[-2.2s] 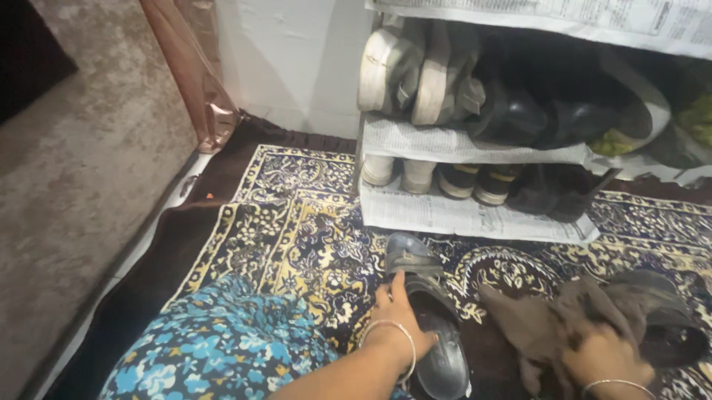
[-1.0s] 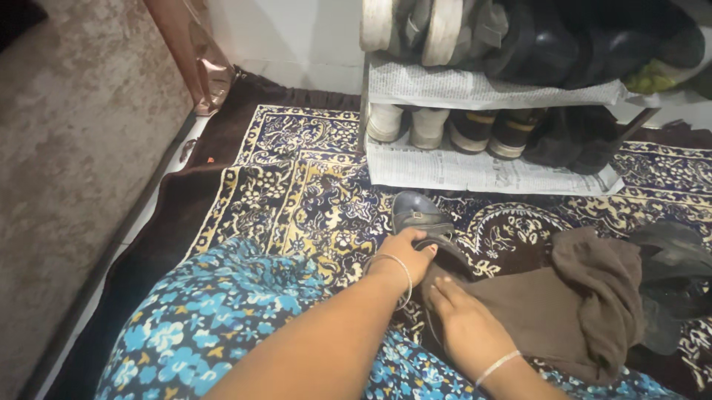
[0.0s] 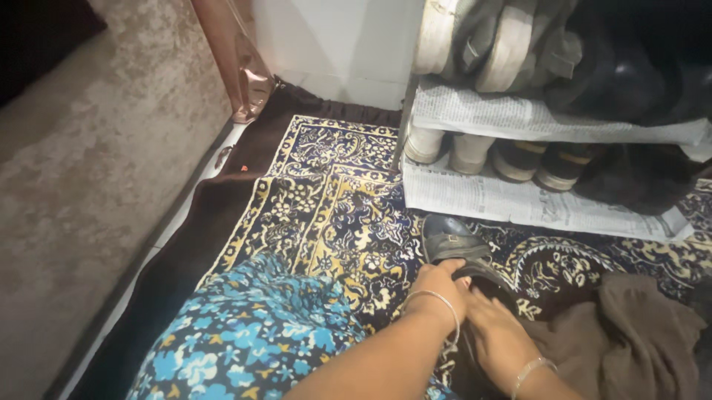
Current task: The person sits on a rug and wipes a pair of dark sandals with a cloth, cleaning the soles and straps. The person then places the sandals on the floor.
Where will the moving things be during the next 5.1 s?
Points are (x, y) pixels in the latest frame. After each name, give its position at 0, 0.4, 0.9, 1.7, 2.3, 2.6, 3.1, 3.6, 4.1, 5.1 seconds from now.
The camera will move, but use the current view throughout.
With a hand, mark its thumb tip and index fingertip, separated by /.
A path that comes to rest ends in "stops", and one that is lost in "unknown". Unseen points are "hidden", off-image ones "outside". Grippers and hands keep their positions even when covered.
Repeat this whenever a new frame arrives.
dark strapped sandal: (476, 278) (468, 274) (470, 277) (476, 294) (485, 291) (485, 288) (481, 285) (486, 291) (482, 330) (480, 327)
brown cloth: (617, 339) (616, 323) (621, 327) (612, 321) (618, 321) (612, 318) (613, 319) (631, 328) (643, 361) (628, 357)
left hand: (469, 283)/(463, 264) (476, 295)/(470, 272) (468, 290)/(461, 268) (491, 335)/(478, 299) (492, 340)/(476, 294) (497, 330)/(484, 295) (493, 331)/(487, 299) (486, 341)/(490, 293) (465, 312)/(459, 270) (459, 286)/(448, 272)
right hand: (476, 320)/(461, 295) (433, 263)/(427, 225) (463, 303)/(458, 305) (438, 287)/(433, 252) (461, 321)/(451, 286) (438, 275)/(432, 236) (443, 283)/(439, 247) (470, 335)/(455, 320) (532, 318)/(552, 299) (522, 377)/(505, 346)

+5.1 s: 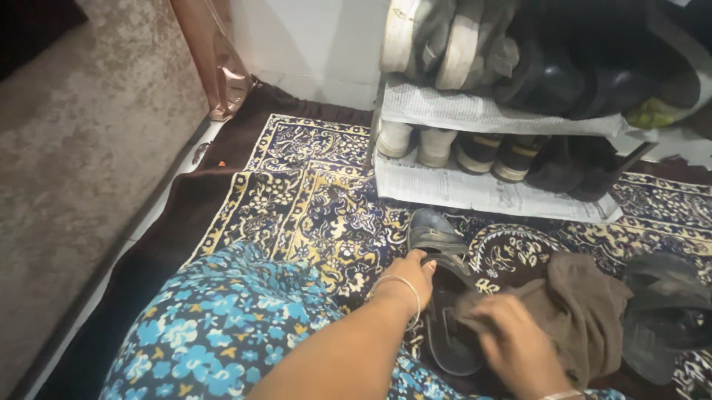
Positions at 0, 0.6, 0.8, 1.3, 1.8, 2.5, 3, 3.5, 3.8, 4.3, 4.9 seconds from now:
dark strapped sandal: (445, 289) (449, 290) (441, 286) (435, 281) (338, 234) (345, 233) stops
dark strapped sandal: (663, 313) (663, 313) (663, 313) (663, 313) (664, 319) (562, 260) (478, 279) (463, 288) stops
brown cloth: (567, 313) (581, 303) (574, 306) (569, 299) (581, 315) (581, 315) (581, 315) (581, 315) (581, 315) (582, 307) (595, 336)
left hand: (430, 261)/(421, 251) (440, 290)/(420, 253) (431, 293)/(420, 254) (405, 272)/(406, 239) (324, 229)/(293, 202) (465, 250)/(434, 206) (473, 286)/(439, 235) (439, 268)/(415, 237) (433, 267)/(409, 239) (431, 275)/(411, 249) (437, 274)/(427, 241)
right hand: (484, 339)/(470, 314) (527, 315)/(515, 304) (438, 257)/(435, 233) (515, 323)/(504, 311) (636, 335)/(694, 367) (573, 298)/(557, 293) (486, 326)/(472, 321) (473, 329)/(483, 323) (480, 324)/(492, 321) (531, 328)/(552, 313) (650, 308)/(679, 301)

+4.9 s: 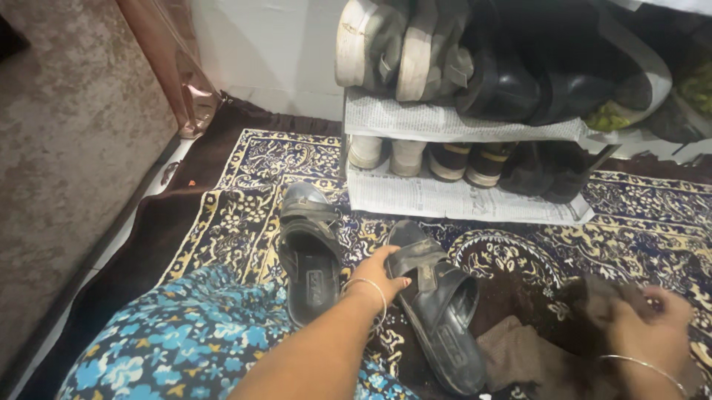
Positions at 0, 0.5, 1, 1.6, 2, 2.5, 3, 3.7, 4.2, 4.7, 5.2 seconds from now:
dark strapped sandal: (437, 302) (415, 316) (440, 315) (433, 318) (437, 310) (428, 303) (425, 304) (424, 311) (425, 316) (433, 310) (438, 319)
brown cloth: (567, 339) (511, 299) (516, 276) (526, 292) (530, 284) (514, 278) (513, 274) (508, 276) (507, 273) (528, 283) (529, 293)
left hand: (409, 284)/(398, 251) (408, 296)/(395, 271) (415, 286)/(411, 281) (417, 294)/(409, 280) (416, 292)/(406, 278) (414, 281)/(409, 274) (413, 282)/(402, 271) (408, 286)/(399, 276) (410, 285)/(398, 276) (411, 287)/(397, 271) (417, 285)/(401, 269)
right hand: (618, 307)/(646, 299) (416, 289)/(407, 269) (519, 276)/(521, 264) (440, 286)/(435, 270) (465, 271)/(462, 250) (436, 246)/(439, 229) (418, 253)/(418, 234) (426, 256)/(419, 244) (424, 267)/(412, 257) (452, 247)/(456, 227) (470, 277)/(464, 255)

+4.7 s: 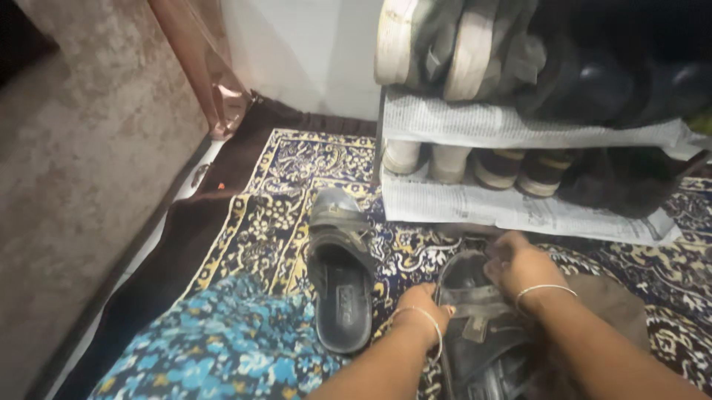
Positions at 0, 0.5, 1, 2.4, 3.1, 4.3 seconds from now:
dark strapped sandal: (482, 333) (484, 339) (480, 346) (459, 325) (467, 314) (481, 308)
brown cloth: (595, 306) (596, 317) (596, 329) (586, 345) (597, 357) (583, 328)
left hand: (453, 303)/(437, 284) (460, 300)/(441, 281) (454, 305)/(440, 289) (431, 283)/(419, 271) (436, 280)/(430, 270) (451, 291)/(456, 279)
right hand: (500, 260)/(504, 237) (523, 295)/(515, 269) (527, 311)/(528, 287) (507, 363)/(504, 339) (500, 357)/(505, 333) (468, 336)/(463, 321)

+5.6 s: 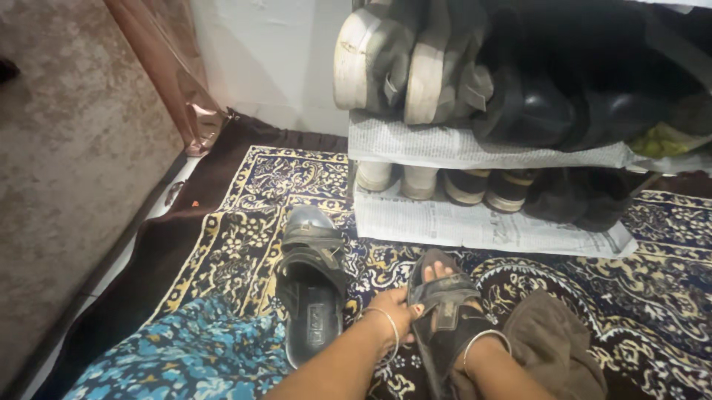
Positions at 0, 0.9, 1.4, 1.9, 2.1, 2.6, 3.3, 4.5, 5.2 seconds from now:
dark strapped sandal: (451, 322) (450, 329) (454, 326) (455, 324) (457, 323) (455, 332) (460, 332) (437, 331) (425, 314)
brown cloth: (547, 347) (537, 347) (543, 347) (544, 347) (548, 342) (545, 352) (553, 363) (535, 337) (536, 371)
left hand: (421, 305)/(424, 292) (420, 302)/(416, 286) (423, 305)/(422, 290) (423, 302)/(422, 284) (424, 303)/(423, 284) (424, 304)/(425, 285) (426, 305)/(423, 286) (444, 343)/(445, 332) (425, 335)/(434, 351)
right hand: (419, 306)/(423, 269) (430, 333)/(429, 309) (431, 319)/(429, 313) (443, 374)/(448, 359) (445, 376)/(450, 362) outside/(452, 370) outside/(439, 382) (484, 342)/(476, 313) (430, 373)/(432, 327)

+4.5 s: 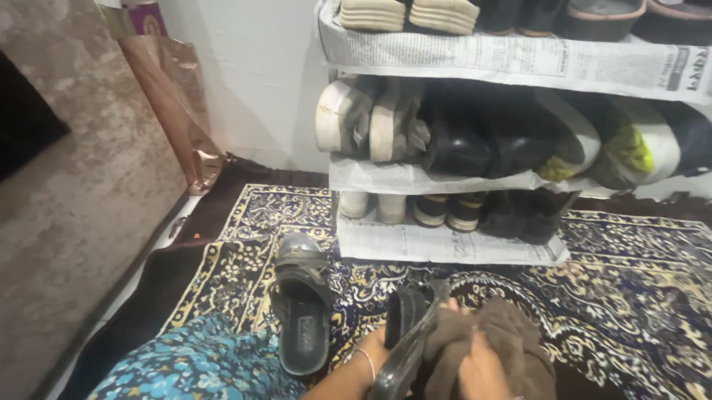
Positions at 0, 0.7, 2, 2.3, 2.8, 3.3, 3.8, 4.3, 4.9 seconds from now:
dark strapped sandal: (409, 339) (388, 314) (405, 292) (402, 303) (414, 300) (426, 306) (414, 298) (428, 295) (422, 297)
brown cloth: (495, 339) (486, 361) (480, 362) (496, 348) (509, 333) (480, 349) (501, 343) (488, 347) (468, 342)
left hand: (415, 349)/(417, 340) (387, 330)/(398, 346) (376, 353)/(386, 322) (371, 351)/(387, 321) (363, 352)/(382, 324) (364, 355)/(387, 330) (371, 351)/(391, 323) (375, 353)/(392, 328) (373, 350)/(386, 321)
right hand: (452, 347)/(445, 323) (401, 371)/(400, 331) (398, 333)/(400, 315) (428, 325)/(407, 309) (452, 326)/(430, 307) (504, 307)/(492, 278) (440, 342)/(419, 324) (407, 345)/(389, 323) (483, 305)/(471, 285)

